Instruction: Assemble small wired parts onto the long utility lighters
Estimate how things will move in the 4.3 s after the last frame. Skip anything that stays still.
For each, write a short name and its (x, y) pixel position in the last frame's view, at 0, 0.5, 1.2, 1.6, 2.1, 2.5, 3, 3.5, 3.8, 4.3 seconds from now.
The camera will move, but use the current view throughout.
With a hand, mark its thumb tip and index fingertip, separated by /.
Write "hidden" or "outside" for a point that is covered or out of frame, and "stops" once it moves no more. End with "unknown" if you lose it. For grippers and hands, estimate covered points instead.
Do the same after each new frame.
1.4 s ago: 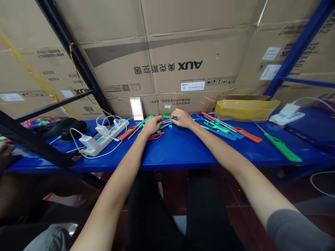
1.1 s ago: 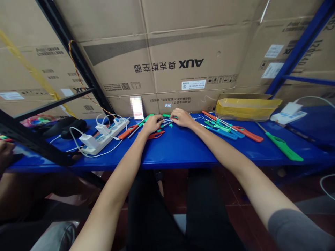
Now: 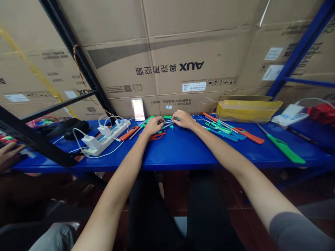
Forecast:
slim dark lighter nozzle tube: (163, 122) (163, 121) (163, 122) (163, 122) (163, 122) (163, 122) (164, 122) (163, 121) (161, 120) (159, 115)
left hand: (163, 123)/(165, 124) (163, 123)/(165, 124) (163, 123)/(165, 124) (162, 124)/(165, 124) (163, 124)/(164, 125) (165, 123)/(163, 125) (165, 123)/(165, 125) (164, 122)/(164, 125) (163, 120)/(163, 123) (160, 116)/(160, 118)

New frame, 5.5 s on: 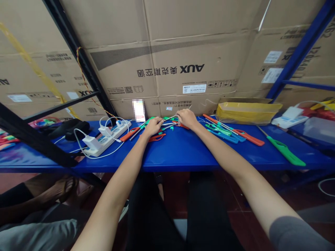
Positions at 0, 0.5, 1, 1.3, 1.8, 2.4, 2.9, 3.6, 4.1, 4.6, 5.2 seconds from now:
left hand: (163, 121)/(165, 124) (164, 120)/(165, 123) (162, 120)/(164, 122) (163, 120)/(166, 119) (163, 119)/(165, 118) (164, 120)/(166, 119) (161, 121)/(166, 120) (163, 121)/(162, 122) (160, 119)/(162, 120) (158, 118)/(162, 118) (157, 117)/(161, 117)
right hand: (178, 115)/(176, 117) (178, 116)/(176, 117) (176, 116)/(176, 118) (177, 117)/(172, 116) (174, 118)/(168, 118) (172, 117)/(171, 121) (172, 119)/(169, 120) (172, 119)/(170, 121) (172, 120)/(170, 120) (172, 118)/(170, 120) (172, 117)/(170, 120)

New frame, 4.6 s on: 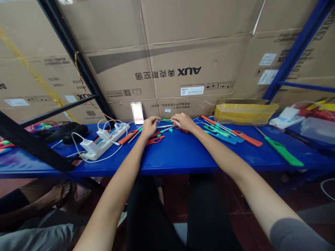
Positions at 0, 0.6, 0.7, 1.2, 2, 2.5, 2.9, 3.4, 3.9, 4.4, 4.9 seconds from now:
thin white wire: (173, 120) (173, 119) (174, 119) (173, 119) (174, 120) (174, 121) (173, 122) (171, 126) (165, 127) stops
right hand: (171, 120)/(169, 121) (171, 119)/(169, 122) (172, 119)/(171, 124) (173, 119)/(171, 122) (174, 121)/(172, 122) (175, 122)/(173, 122) (175, 123)/(172, 124) (170, 128)/(171, 127) (165, 131)/(164, 130) (164, 133)/(164, 135) (166, 132)/(166, 135)

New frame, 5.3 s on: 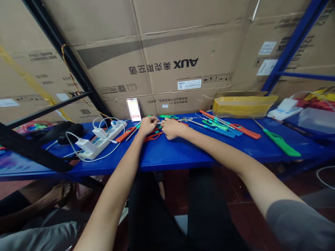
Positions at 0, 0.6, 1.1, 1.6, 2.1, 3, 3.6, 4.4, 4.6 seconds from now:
small green plastic part: (169, 126) (169, 126) (169, 126) (169, 126) (169, 126) (169, 126) (168, 125) (166, 120) (166, 120)
left hand: (156, 122)/(160, 122) (156, 121)/(160, 121) (163, 122)/(163, 123) (163, 122)/(163, 124) (164, 123)/(164, 123) (161, 124)/(161, 123) (161, 124)/(161, 123) (162, 122)/(162, 123) (162, 122)/(163, 122)
right hand: (166, 134)/(165, 135) (164, 128)/(165, 130) (165, 122)/(165, 123) (165, 123)/(164, 124) (165, 121)/(164, 124) (172, 123)/(168, 125) (168, 125)/(167, 126) (163, 120)/(166, 118) (163, 121)/(165, 118)

